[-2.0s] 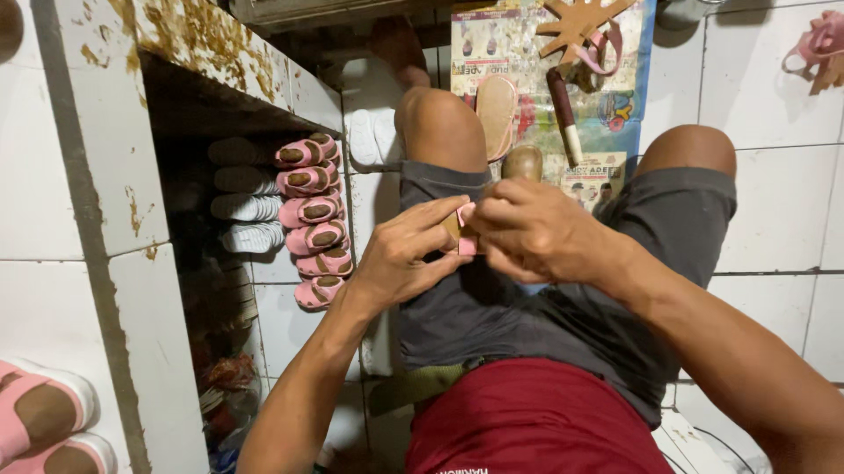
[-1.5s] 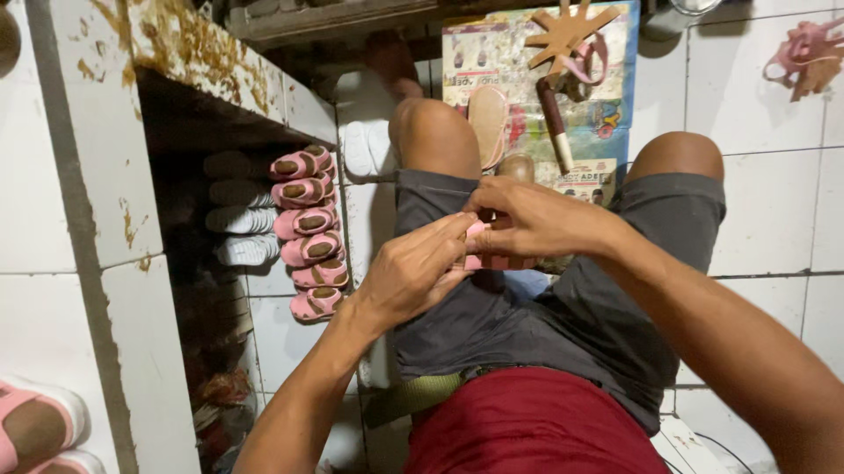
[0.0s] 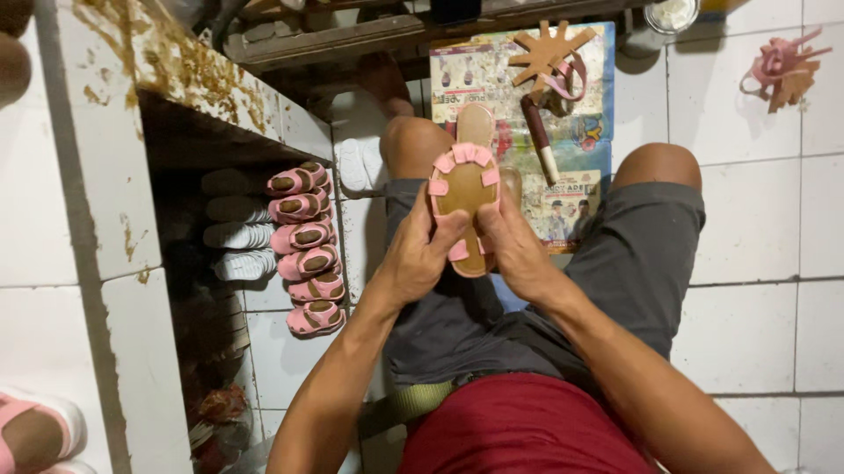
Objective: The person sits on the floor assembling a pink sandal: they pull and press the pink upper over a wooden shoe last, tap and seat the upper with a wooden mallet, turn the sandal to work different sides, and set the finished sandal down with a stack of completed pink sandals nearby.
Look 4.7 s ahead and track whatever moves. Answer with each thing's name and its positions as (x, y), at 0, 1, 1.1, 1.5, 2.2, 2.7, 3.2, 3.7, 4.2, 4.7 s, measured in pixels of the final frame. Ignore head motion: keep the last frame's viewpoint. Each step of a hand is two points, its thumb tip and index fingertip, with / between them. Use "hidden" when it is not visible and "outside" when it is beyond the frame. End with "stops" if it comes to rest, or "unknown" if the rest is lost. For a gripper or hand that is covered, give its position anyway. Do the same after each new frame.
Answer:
pink sandal on wooden last: (466, 208) (423, 218) (425, 211) (366, 217) (409, 201) (395, 189) (426, 178) (437, 193) (440, 195) (442, 197)
maroon and white stick mallet: (539, 140) (539, 140) (539, 140) (556, 118) (595, 162) (607, 144) (438, 214) (476, 221) (494, 235) (514, 204)
left hand: (462, 213)/(456, 171) (432, 211)/(414, 186) (436, 220)/(434, 194) (325, 186)/(386, 156) (373, 173)/(399, 143) (368, 152)/(392, 130) (424, 148)/(422, 114) (437, 165)/(430, 123) (443, 166)/(432, 123) (442, 172)/(434, 132)
right hand: (493, 203)/(472, 165) (431, 214)/(418, 182) (433, 213)/(424, 179) (523, 137)/(560, 94) (603, 165)/(573, 165) (640, 144)/(574, 156) (468, 227)/(453, 201) (492, 226)/(481, 197) (511, 243)/(502, 215) (528, 229)/(522, 203)

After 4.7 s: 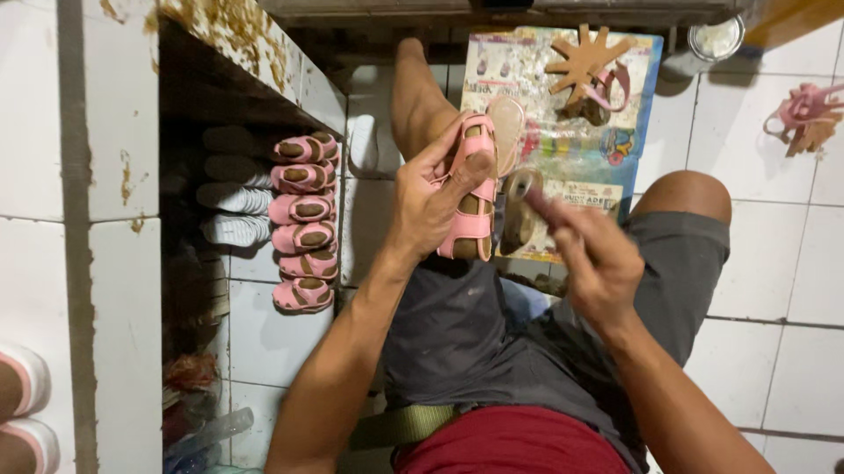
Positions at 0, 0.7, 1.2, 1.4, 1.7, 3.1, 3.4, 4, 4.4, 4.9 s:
pink sandal on wooden last: (471, 188) (473, 194) (458, 197) (454, 197) (453, 200) (462, 216) (467, 220) (476, 175) (483, 177) (468, 186)
maroon and white stick mallet: (545, 207) (495, 193) (480, 203) (511, 201) (487, 224) (500, 207) (492, 211) (513, 193) (511, 197) (551, 174)
left hand: (477, 161)/(472, 118) (468, 150)/(477, 122) (436, 146)/(472, 143) (434, 154)/(472, 154) (429, 152)/(465, 152) (491, 234)/(498, 166) (496, 242)/(502, 172) (492, 223)/(504, 134) (497, 224)/(513, 141) (495, 225)/(497, 139)
right hand: (553, 235)/(554, 207) (513, 216)/(517, 188) (494, 219)/(497, 189) (517, 223)/(519, 193) (500, 241)/(502, 213) (522, 223)/(520, 193) (516, 227)/(518, 201) (523, 205)/(525, 174) (527, 211)/(532, 182) (548, 195)/(551, 165)

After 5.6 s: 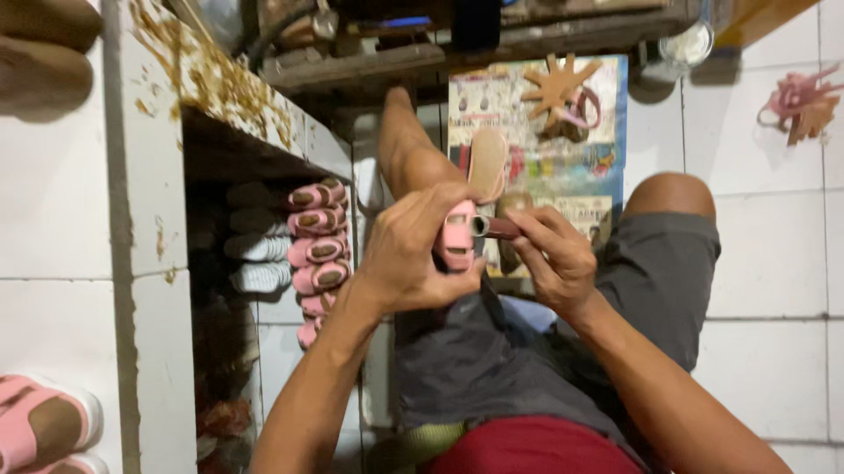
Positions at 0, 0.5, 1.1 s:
pink sandal on wooden last: (458, 234) (464, 234) (468, 218)
maroon and white stick mallet: (504, 229) (537, 227) (519, 241)
left hand: (478, 258)/(474, 190) (481, 263)/(481, 191) (490, 252)/(481, 170)
right hand: (516, 238)/(512, 211) (540, 236)/(537, 208) (528, 235)/(525, 212)

